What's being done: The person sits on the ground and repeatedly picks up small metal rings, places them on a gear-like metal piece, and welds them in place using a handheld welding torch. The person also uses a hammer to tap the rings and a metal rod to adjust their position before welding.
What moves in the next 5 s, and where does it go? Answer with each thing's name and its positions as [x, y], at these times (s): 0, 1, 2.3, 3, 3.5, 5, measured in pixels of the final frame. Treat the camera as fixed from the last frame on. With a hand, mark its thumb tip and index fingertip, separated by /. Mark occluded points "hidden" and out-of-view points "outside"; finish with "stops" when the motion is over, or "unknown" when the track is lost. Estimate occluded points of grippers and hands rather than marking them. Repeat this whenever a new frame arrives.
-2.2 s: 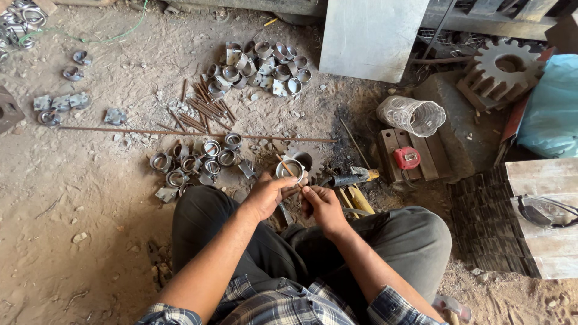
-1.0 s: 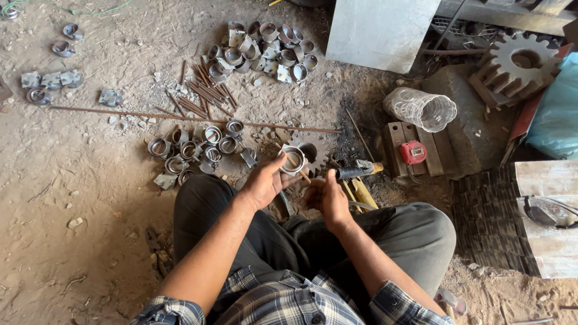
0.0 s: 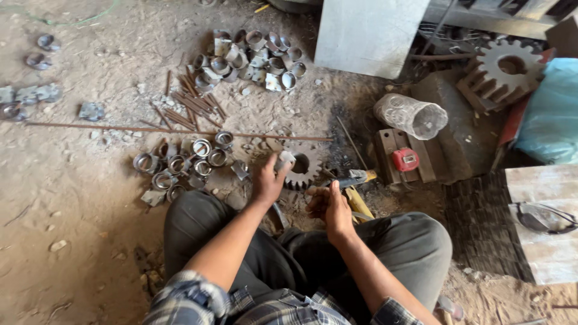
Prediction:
metal double-ring assembly: [285, 162] [289, 182] [288, 182] [282, 165] [286, 165] [276, 164]
yellow and black welding electrode holder: [354, 179] [354, 179] [354, 179] [354, 183] [357, 182] [353, 217]
left hand: [289, 164]/[282, 157] [291, 179]/[296, 179] [284, 175]/[290, 176] [283, 172]/[279, 168] [286, 170]/[279, 169] [273, 173]/[272, 161]
right hand: [337, 182]/[310, 194] [300, 201]/[305, 195] [332, 187]/[309, 196] [353, 187]/[341, 186] [364, 174]/[360, 180] [335, 226]/[345, 215]

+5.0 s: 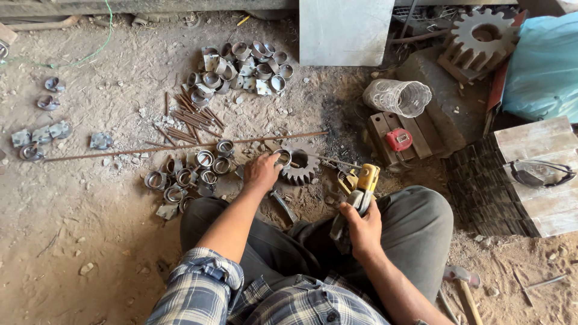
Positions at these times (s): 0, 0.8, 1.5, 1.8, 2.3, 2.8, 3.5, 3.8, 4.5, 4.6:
right hand: [345, 204]/[353, 194] [342, 210]/[352, 206] stops

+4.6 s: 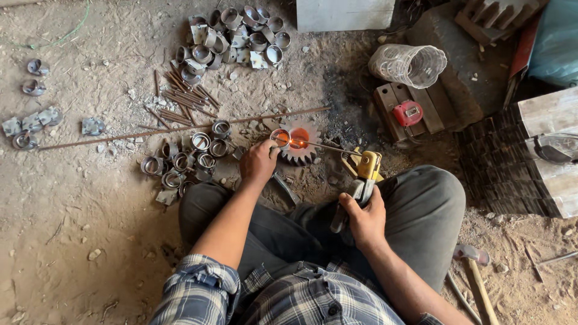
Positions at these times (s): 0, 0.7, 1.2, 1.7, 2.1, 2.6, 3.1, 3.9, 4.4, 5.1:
yellow and black welding electrode holder: [363, 181] [360, 177] [375, 179] stops
left hand: [278, 150]/[274, 145] [275, 158]/[272, 144] [271, 156]/[267, 152] [268, 157]/[265, 155] [272, 152]/[270, 145] [282, 152]/[277, 152] [262, 137]/[266, 137] [255, 140]/[262, 144] [278, 155]/[277, 155] [268, 150]/[269, 156]
right hand: [343, 195]/[354, 186] [343, 194]/[351, 185] [352, 190]/[363, 182] stops

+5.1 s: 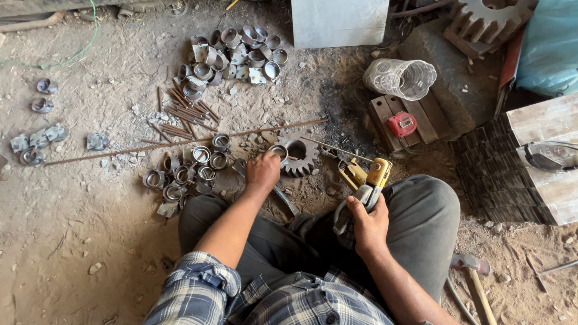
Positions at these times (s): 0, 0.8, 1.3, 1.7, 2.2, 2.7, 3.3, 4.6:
yellow and black welding electrode holder: [372, 186] [361, 187] [363, 186] [360, 186] [360, 184] [367, 185] stops
left hand: [272, 161]/[273, 167] [279, 176]/[278, 162] [279, 178]/[279, 162] [280, 177]/[279, 163] [277, 178]/[275, 167] [279, 174]/[276, 162] [300, 206]/[300, 206] [308, 220]/[296, 218]

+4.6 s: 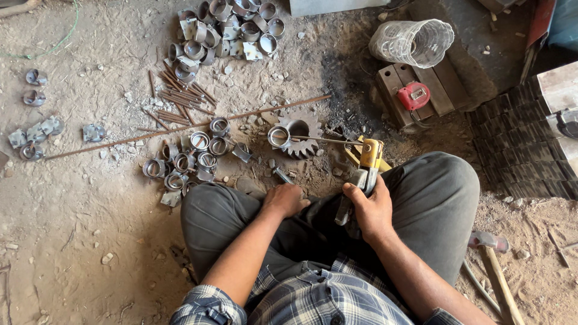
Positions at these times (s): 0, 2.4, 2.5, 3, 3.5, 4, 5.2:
metal double-ring assembly: [279, 136] [279, 136] [279, 136] [279, 136] [288, 132] [251, 128] hidden
yellow and black welding electrode holder: [367, 168] [379, 140] [379, 142] [374, 142] [361, 134] stops
right hand: [347, 186]/[357, 179] [393, 122]/[375, 127] [393, 125]/[373, 130] [398, 119]/[408, 126] [378, 112]/[404, 96] [372, 117]/[395, 100] [307, 118]/[313, 90]

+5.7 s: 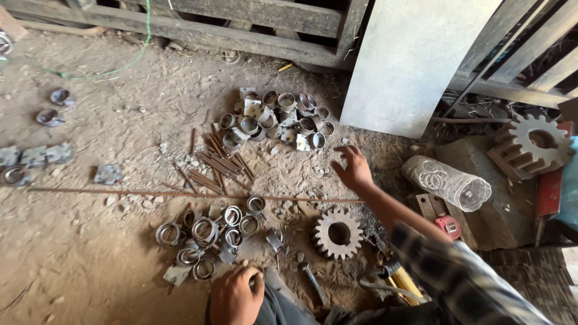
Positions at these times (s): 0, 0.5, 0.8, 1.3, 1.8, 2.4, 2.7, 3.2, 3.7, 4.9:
metal ring with tab: hidden [316, 128] [324, 124] [337, 191] [346, 211] [359, 263] [358, 285] [350, 302] [353, 303] [329, 281]
left hand: [260, 275]/[256, 273] [255, 280]/[252, 276] [251, 277]/[248, 274] [254, 273]/[248, 273] [254, 278]/[248, 281] [274, 278]/[272, 270] [343, 292]/[334, 270] [345, 306]/[338, 286] [354, 316]/[348, 297] [316, 288]/[324, 280]
right hand: [331, 163]/[337, 150] [311, 136]/[321, 126] [324, 122]/[328, 125] [344, 201]/[344, 188] [350, 216]/[348, 197] [375, 270]/[380, 251] [374, 291]/[375, 269] [359, 310]/[365, 295] [353, 307]/[353, 298] [368, 305]/[372, 283]

